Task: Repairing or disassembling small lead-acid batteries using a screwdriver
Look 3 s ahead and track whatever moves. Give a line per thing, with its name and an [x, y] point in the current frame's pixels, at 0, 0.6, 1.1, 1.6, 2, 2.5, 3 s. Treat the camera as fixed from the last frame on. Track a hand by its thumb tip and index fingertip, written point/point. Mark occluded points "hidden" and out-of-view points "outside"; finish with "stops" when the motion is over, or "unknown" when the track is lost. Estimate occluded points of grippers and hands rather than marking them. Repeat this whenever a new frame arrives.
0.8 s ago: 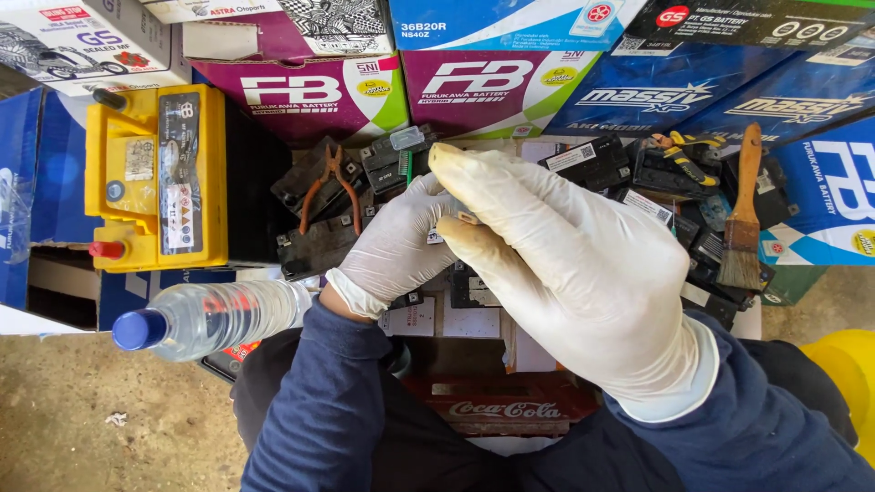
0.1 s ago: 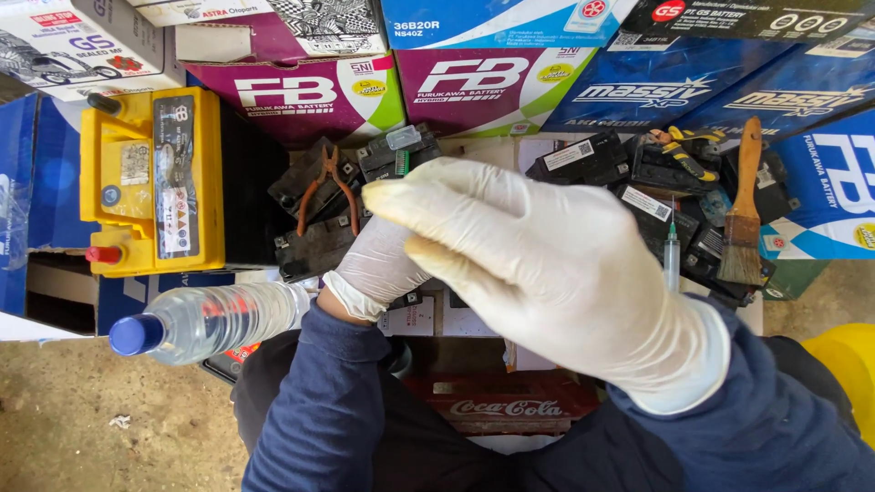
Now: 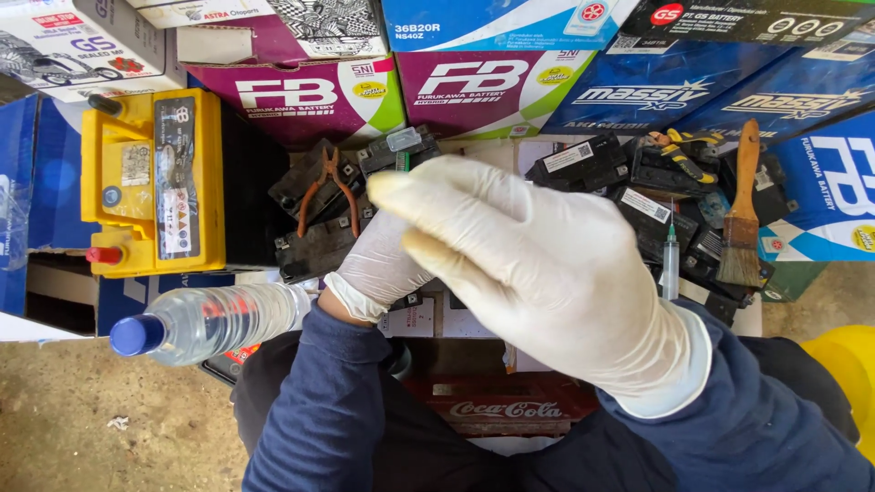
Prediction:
screwdriver with translucent handle: [453, 207] [449, 198] [482, 195] [445, 206] [464, 188] [480, 184] [501, 184]
right hand: [419, 226]/[397, 177] [462, 209]/[413, 150] [464, 194]/[449, 138] [431, 207]/[412, 156] [463, 198]/[419, 130] [471, 188]/[444, 120] [481, 192]/[477, 134]

